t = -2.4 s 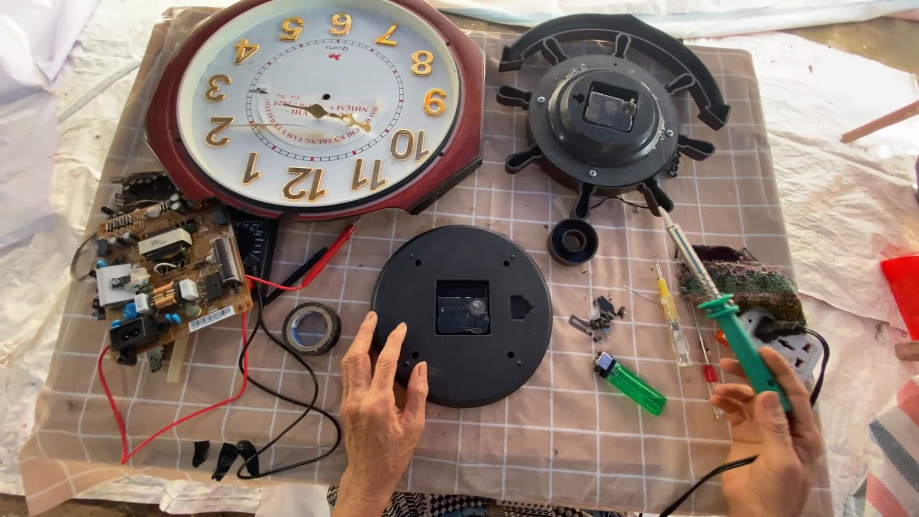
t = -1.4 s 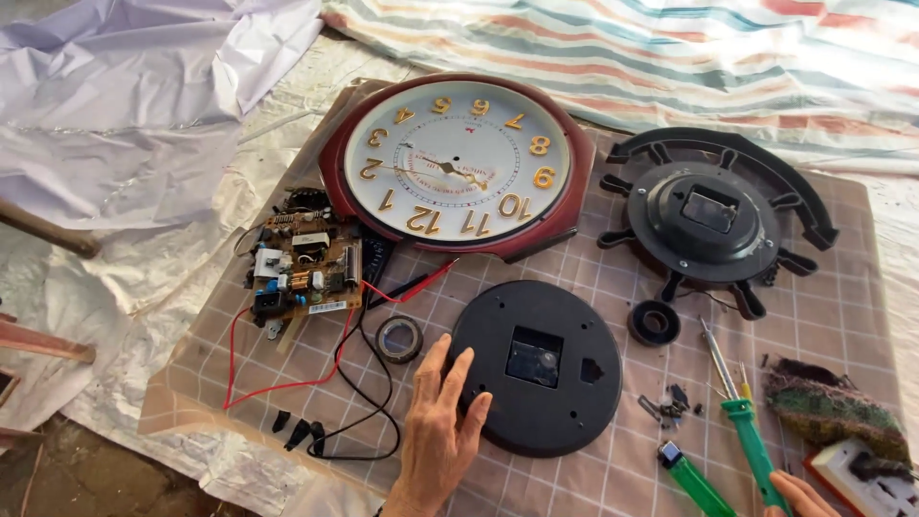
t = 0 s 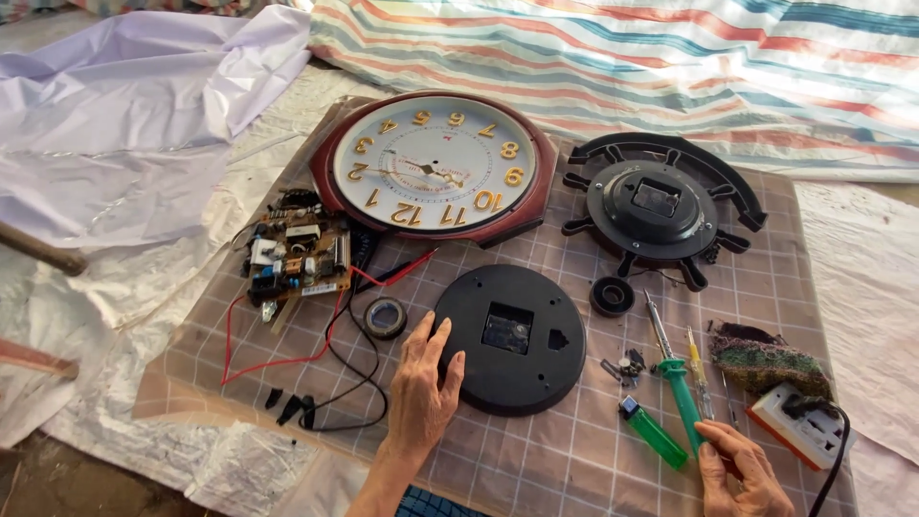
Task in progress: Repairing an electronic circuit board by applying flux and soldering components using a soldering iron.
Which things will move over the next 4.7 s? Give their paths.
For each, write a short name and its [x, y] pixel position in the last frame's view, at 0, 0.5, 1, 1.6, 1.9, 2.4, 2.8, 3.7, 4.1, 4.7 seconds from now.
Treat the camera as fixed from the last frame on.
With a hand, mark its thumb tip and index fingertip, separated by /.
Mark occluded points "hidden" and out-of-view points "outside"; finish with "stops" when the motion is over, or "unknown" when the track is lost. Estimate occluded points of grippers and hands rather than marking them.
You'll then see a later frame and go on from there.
left hand: [461, 356]/[449, 322] [462, 344]/[447, 310] [462, 353]/[450, 318] [464, 358]/[453, 323] [465, 359]/[454, 324] [468, 356]/[456, 322] [472, 320]/[467, 291] [583, 224]/[581, 220] [587, 218]/[590, 209] [573, 214]/[576, 206]

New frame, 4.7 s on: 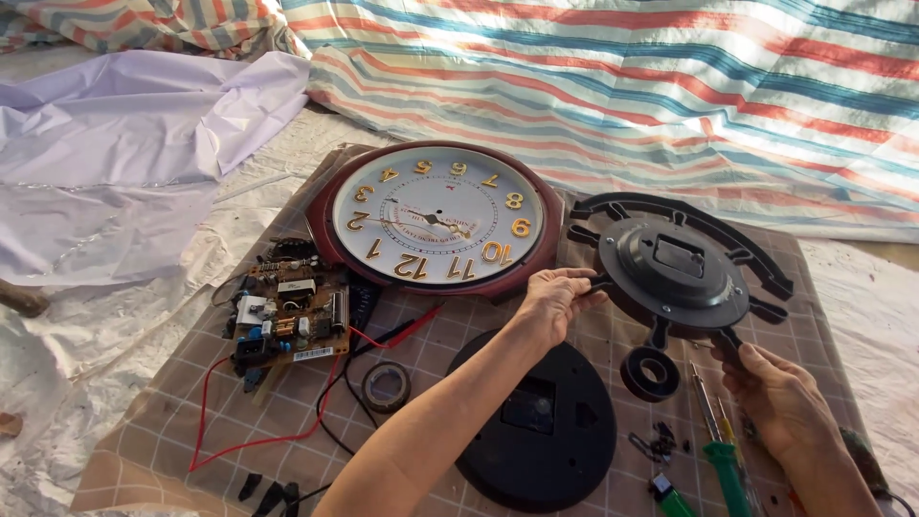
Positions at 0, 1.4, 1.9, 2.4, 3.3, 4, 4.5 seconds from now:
brown circuit board with barcode label: [292, 310] [291, 312] [279, 311] [230, 317] [524, 429] stops
left hand: [590, 277]/[594, 270] [237, 323]/[232, 321] [220, 330]/[221, 313] [143, 367]/[149, 329] [470, 454]/[461, 411] [460, 444]/[463, 407] [463, 443]/[466, 407]
right hand: [738, 346]/[728, 340] [772, 385]/[755, 379] unknown

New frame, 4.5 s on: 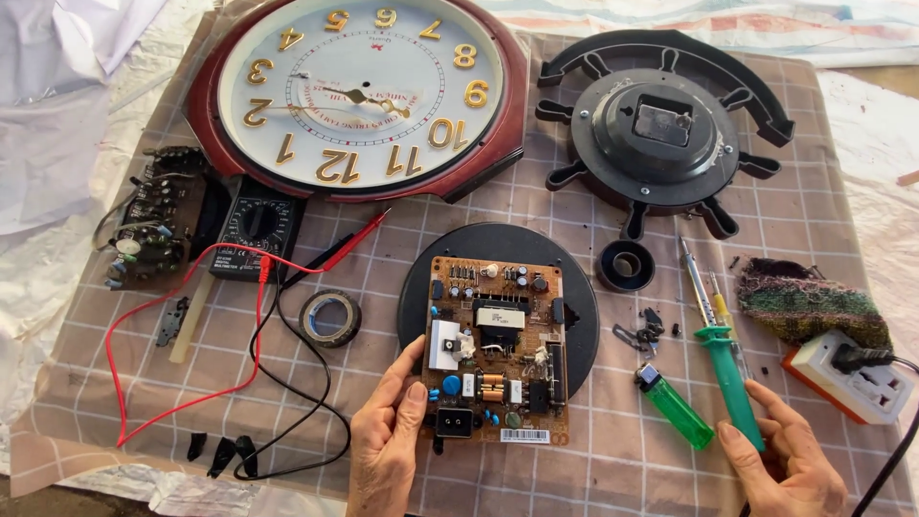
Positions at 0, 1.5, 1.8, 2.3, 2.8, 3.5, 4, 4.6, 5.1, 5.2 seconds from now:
brown circuit board with barcode label: [497, 350] [493, 352] [490, 351] [488, 351] [487, 352] [482, 357] [480, 360] [484, 360] [493, 367] [495, 367]
yellow and clear tester screwdriver: [724, 319] [606, 376] [549, 360] [520, 349] [512, 352] [479, 347] [490, 337] [490, 347] stops
left hand: [419, 385]/[422, 337] [417, 387]/[416, 335] [418, 387]/[423, 337] [419, 389]/[423, 339] [417, 390]/[422, 339] [414, 394]/[418, 345] [415, 398]/[415, 348] [419, 392]/[423, 342] [420, 375]/[437, 327] [421, 374]/[438, 325]
right hand: [722, 426]/[751, 384] [652, 391]/[646, 361] [586, 372]/[576, 345] [562, 358]/[548, 333] [556, 363]/[538, 337] [521, 341]/[510, 335] [509, 347]/[538, 318] [508, 376]/[512, 317] [515, 374]/[510, 344] [531, 362]/[515, 357]

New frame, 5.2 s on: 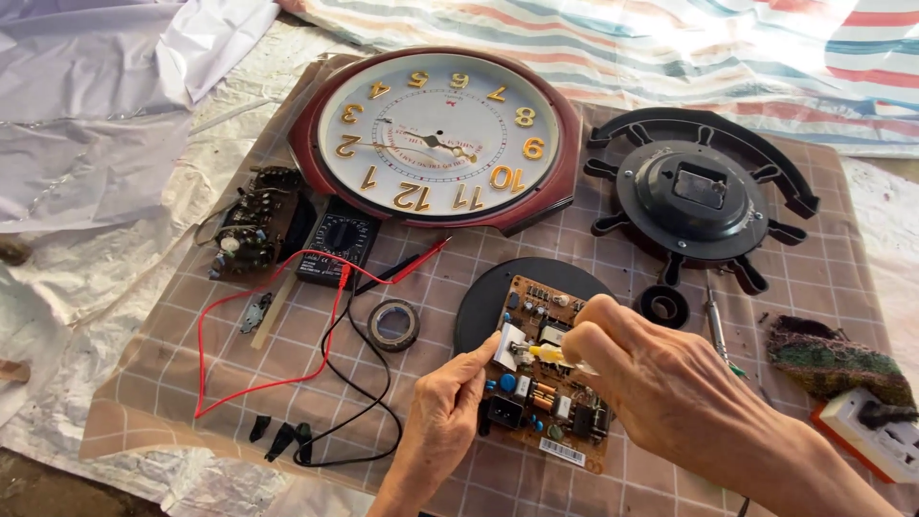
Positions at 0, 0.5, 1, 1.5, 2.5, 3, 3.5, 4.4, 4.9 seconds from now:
yellow and clear tester screwdriver: [554, 355] [564, 357] [560, 344] [556, 338] [571, 339] [558, 341] [552, 335] [557, 352] [551, 347]
left hand: [483, 371]/[501, 331] [485, 369]/[501, 330] [482, 368]/[496, 331] [478, 366]/[493, 328] [478, 368]/[493, 331] [478, 367]/[492, 330] [477, 369]/[492, 330] [478, 367]/[492, 327] [587, 356]/[570, 312]
right hand: [589, 363]/[579, 355] [572, 368]/[588, 358] [559, 358]/[601, 342] [557, 354]/[568, 313] [590, 347]/[602, 339] [591, 343]/[589, 335] [584, 338]/[581, 326] [562, 346]/[595, 352] [544, 319]/[591, 344]

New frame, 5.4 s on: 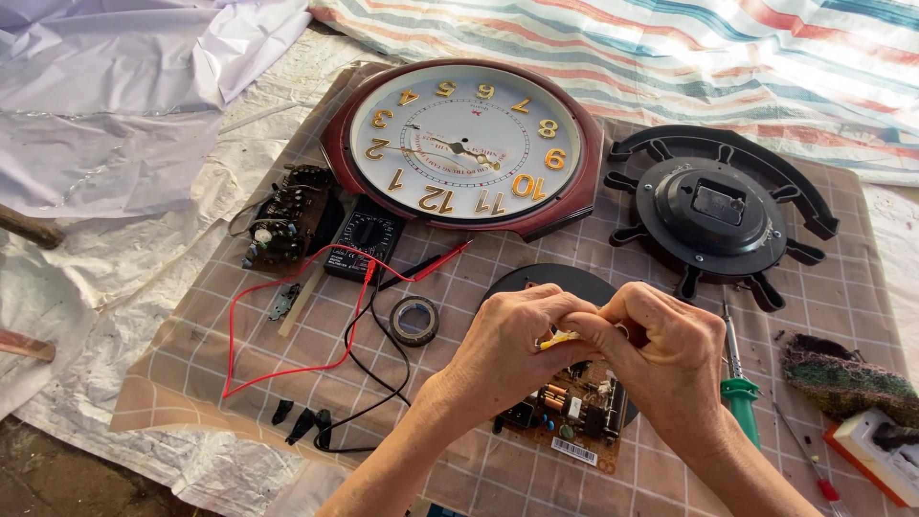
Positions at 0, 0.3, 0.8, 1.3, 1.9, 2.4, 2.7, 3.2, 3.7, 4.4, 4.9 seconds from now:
yellow and clear tester screwdriver: [563, 337] [563, 339] [588, 333] [586, 340] [587, 341] [577, 347] [579, 350] [583, 348] [587, 353] [581, 355] [595, 358]
left hand: [604, 348]/[599, 327] [602, 345]/[600, 328] [601, 339]/[596, 333] [603, 344]/[600, 329] [600, 350]/[594, 332] [608, 368]/[610, 340] [616, 367]/[609, 342] [607, 358]/[606, 344] [612, 368]/[616, 337] [610, 370]/[609, 346] [610, 370]/[616, 355]
right hand: [566, 317]/[607, 341] [567, 317]/[606, 341] [607, 349]/[596, 314] [601, 359]/[601, 325] [593, 363]/[607, 334] [593, 362]/[624, 357] [595, 363]/[613, 348] [607, 376]/[601, 336] [607, 358]/[622, 347] [590, 370]/[620, 354] [600, 373]/[614, 361]

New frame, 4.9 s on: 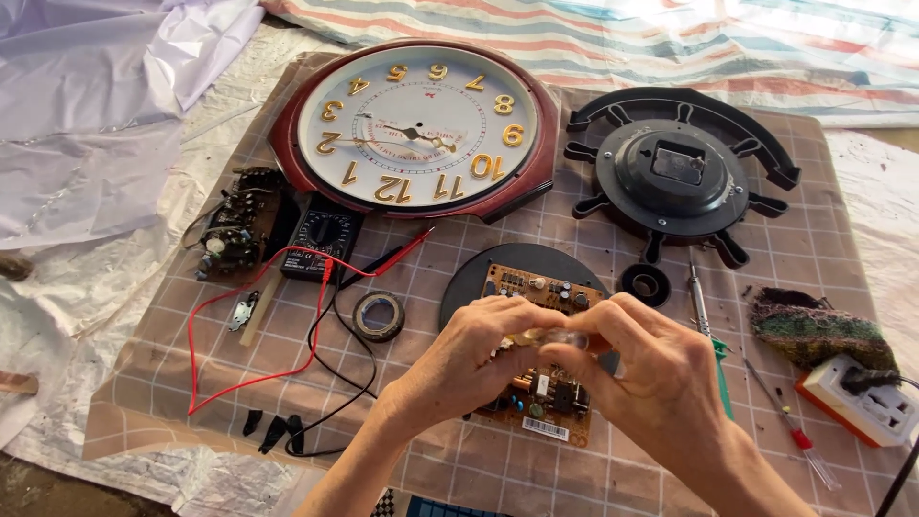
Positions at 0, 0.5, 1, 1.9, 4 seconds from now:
yellow and clear tester screwdriver: [543, 337] [554, 348] [771, 322] [733, 341] [732, 338]
left hand: [557, 349]/[565, 332] [528, 349]/[540, 313] [445, 345]/[459, 330] [509, 345]/[527, 346] [523, 348]/[525, 353]
right hand: [548, 353]/[560, 339] [567, 356]/[613, 369] [791, 348]/[809, 366] [729, 371]/[752, 358] unknown

